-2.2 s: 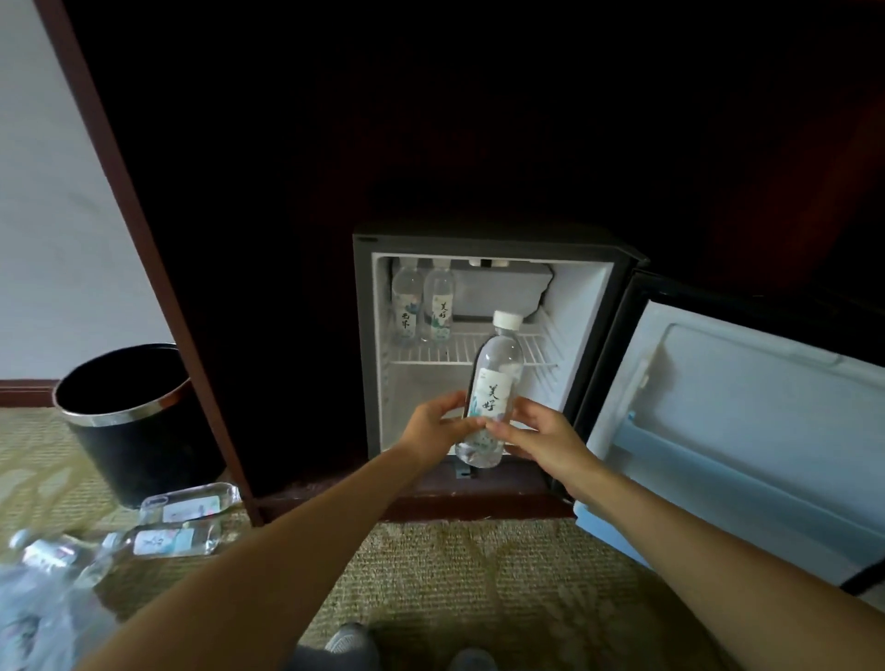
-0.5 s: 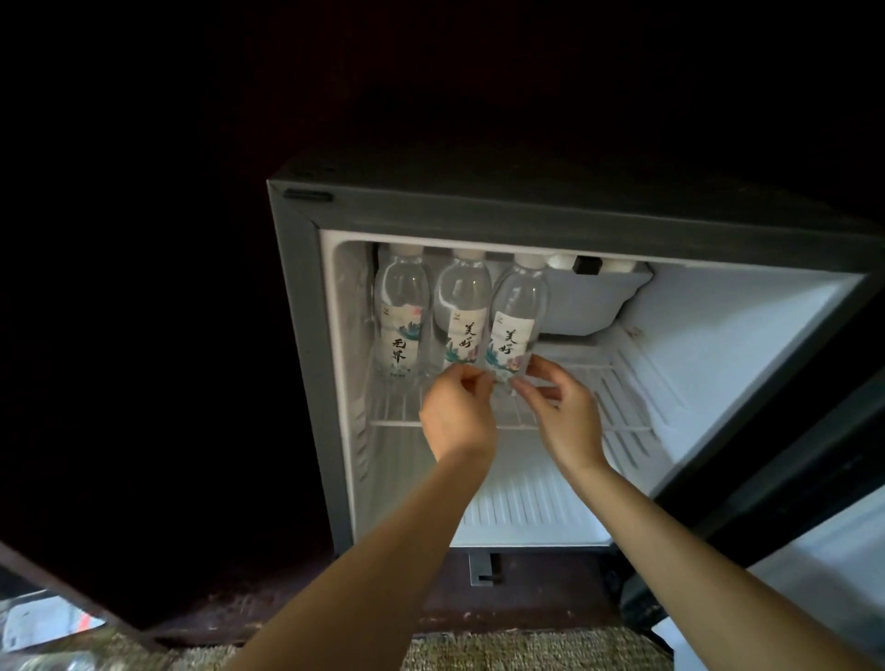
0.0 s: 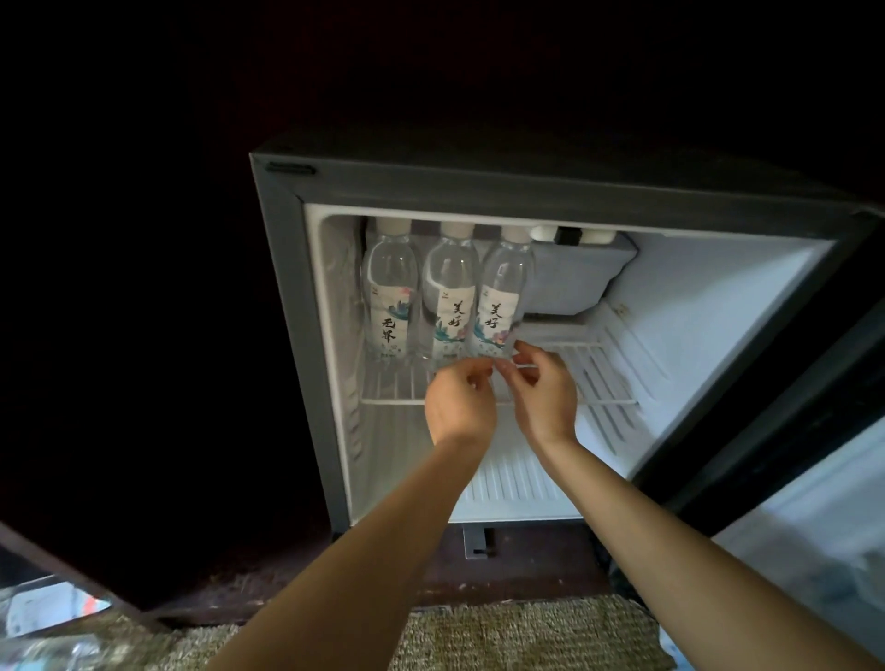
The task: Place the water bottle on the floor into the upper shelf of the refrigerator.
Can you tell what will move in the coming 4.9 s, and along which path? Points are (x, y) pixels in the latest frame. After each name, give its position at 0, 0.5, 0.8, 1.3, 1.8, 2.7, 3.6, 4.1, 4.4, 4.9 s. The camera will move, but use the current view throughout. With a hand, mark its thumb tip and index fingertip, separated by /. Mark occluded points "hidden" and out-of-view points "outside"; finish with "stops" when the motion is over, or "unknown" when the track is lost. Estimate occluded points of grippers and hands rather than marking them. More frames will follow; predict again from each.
clear water bottle with white cap: (42, 656) (42, 656) (42, 656) (42, 656) (42, 656) (42, 656) outside (29, 662) outside outside
left hand: (474, 373)/(489, 357) (479, 436)/(481, 398) (458, 474)/(463, 443) outside unknown
right hand: (499, 358)/(511, 345) (495, 417)/(494, 404) (476, 474)/(462, 480) outside unknown

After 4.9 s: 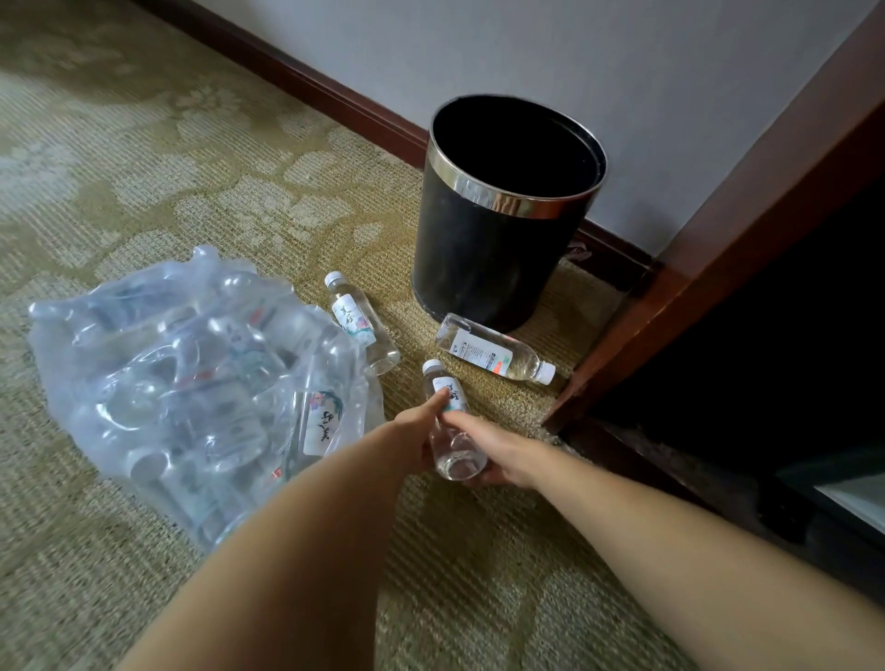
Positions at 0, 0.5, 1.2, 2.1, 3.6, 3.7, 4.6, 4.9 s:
clear water bottle with white cap: (451, 419) (471, 419) hidden hidden hidden hidden outside outside
left hand: (455, 391)/(459, 434) (472, 366)/(490, 437) unknown
right hand: (437, 413)/(433, 443) (451, 399)/(448, 437) unknown

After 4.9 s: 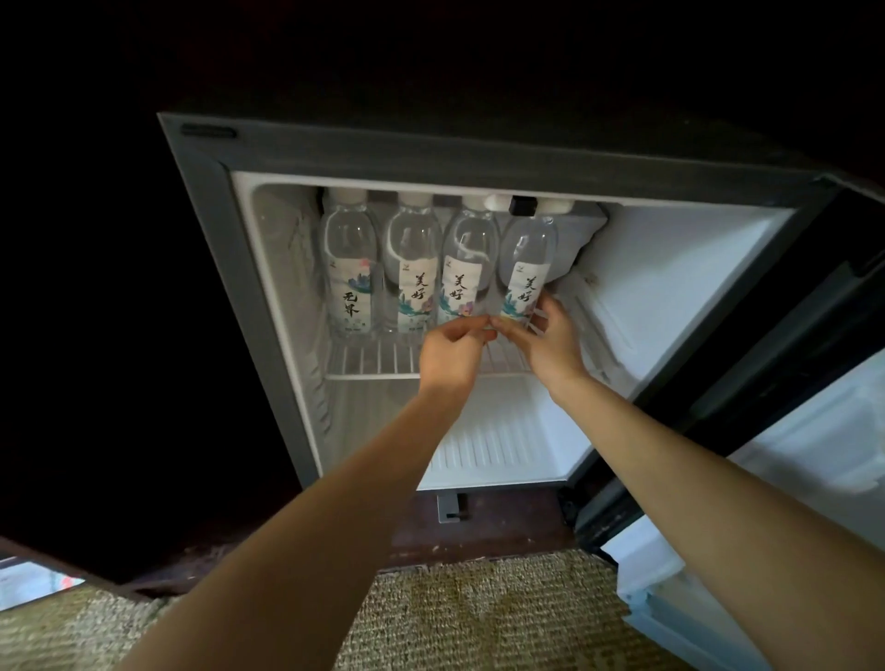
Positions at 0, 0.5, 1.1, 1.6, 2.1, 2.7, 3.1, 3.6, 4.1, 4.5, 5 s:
left hand: (483, 336)/(497, 320) (455, 364)/(456, 343) (421, 508)/(426, 479) outside outside outside outside outside outside outside (2, 629)/(5, 547)
right hand: (492, 318)/(518, 288) (497, 353)/(534, 317) (469, 513)/(453, 483) outside unknown

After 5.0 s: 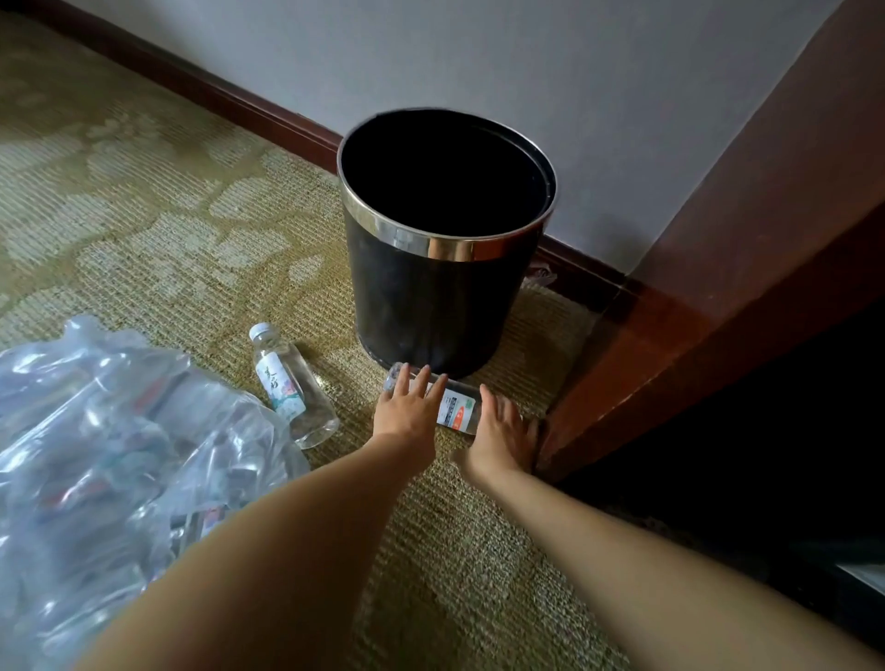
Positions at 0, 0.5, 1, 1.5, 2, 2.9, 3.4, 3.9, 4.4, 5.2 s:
clear water bottle with white cap: (448, 404) (420, 473) (419, 534) (423, 592) outside hidden hidden outside hidden hidden
left hand: (420, 436)/(440, 364) (407, 486)/(429, 423) (389, 539)/(420, 480) (384, 643)/(425, 556) outside unknown
right hand: (452, 446)/(486, 380) (440, 523)/(458, 441) (456, 567)/(468, 543) (480, 637)/(490, 638) outside unknown

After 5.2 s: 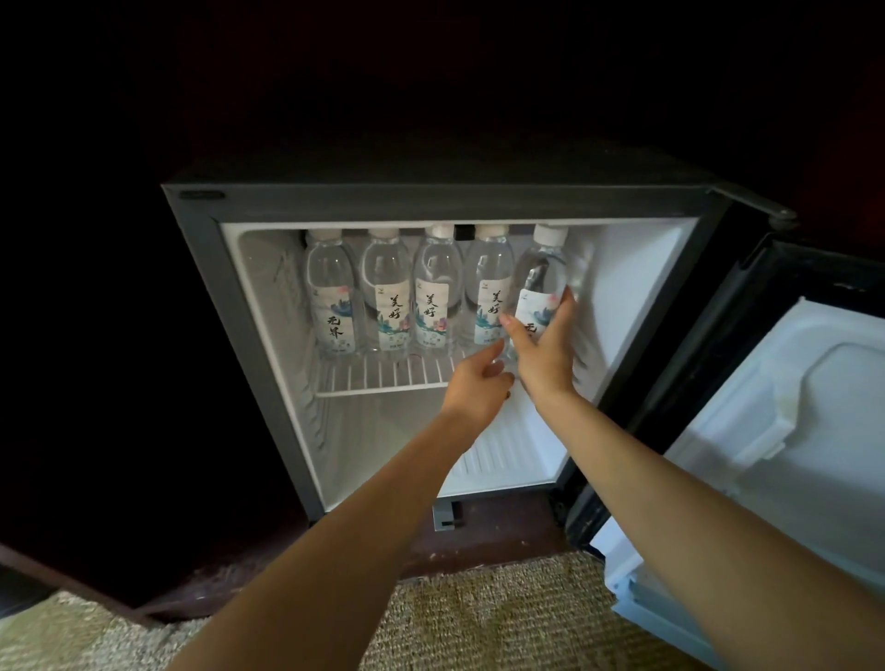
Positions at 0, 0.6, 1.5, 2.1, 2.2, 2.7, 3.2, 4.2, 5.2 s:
clear water bottle with white cap: (535, 299) (535, 297) (537, 291) (524, 277) (524, 277) (524, 277) (524, 277) (524, 277) hidden
left hand: (505, 382)/(498, 340) (511, 385)/(518, 342) (534, 357)/(513, 327) (478, 388)/(477, 364) (471, 399)/(473, 375) (384, 545)/(400, 523) (96, 660)/(155, 612) unknown
right hand: (504, 316)/(550, 286) (511, 355)/(540, 319) (544, 312)/(528, 304) (532, 389)/(542, 354) (525, 404)/(537, 370) (444, 539)/(444, 508) (210, 616)/(203, 590) outside outside

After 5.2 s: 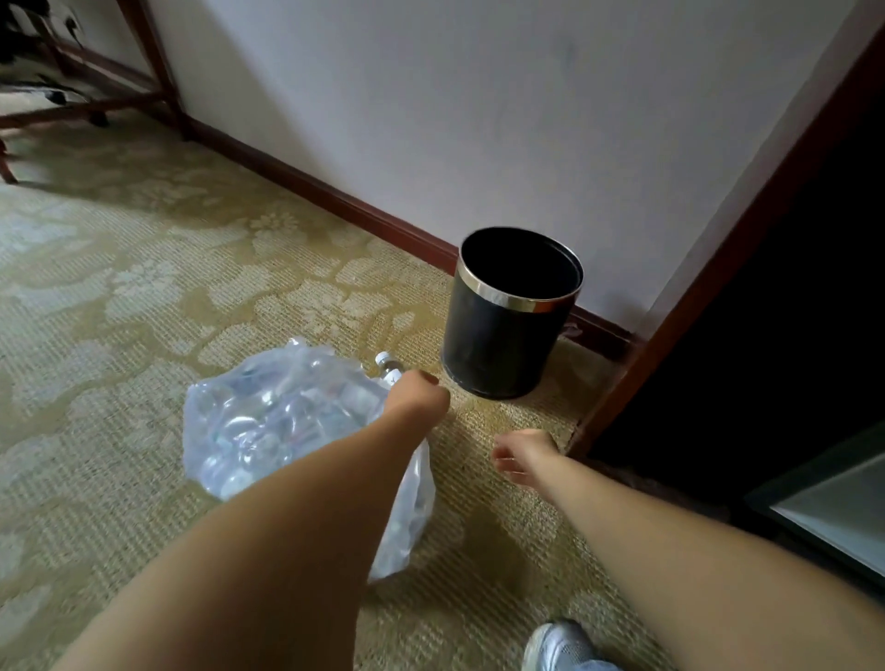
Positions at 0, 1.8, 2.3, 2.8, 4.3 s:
clear water bottle with white cap: (393, 372) (425, 392) (454, 421) (518, 426) outside
left hand: (431, 395)/(439, 386) (424, 379)/(427, 391) (443, 416)/(443, 422) (542, 412)/(538, 443) outside
right hand: (499, 445)/(493, 451) (415, 419)/(432, 416) (452, 432)/(456, 439) (523, 451)/(523, 451) outside

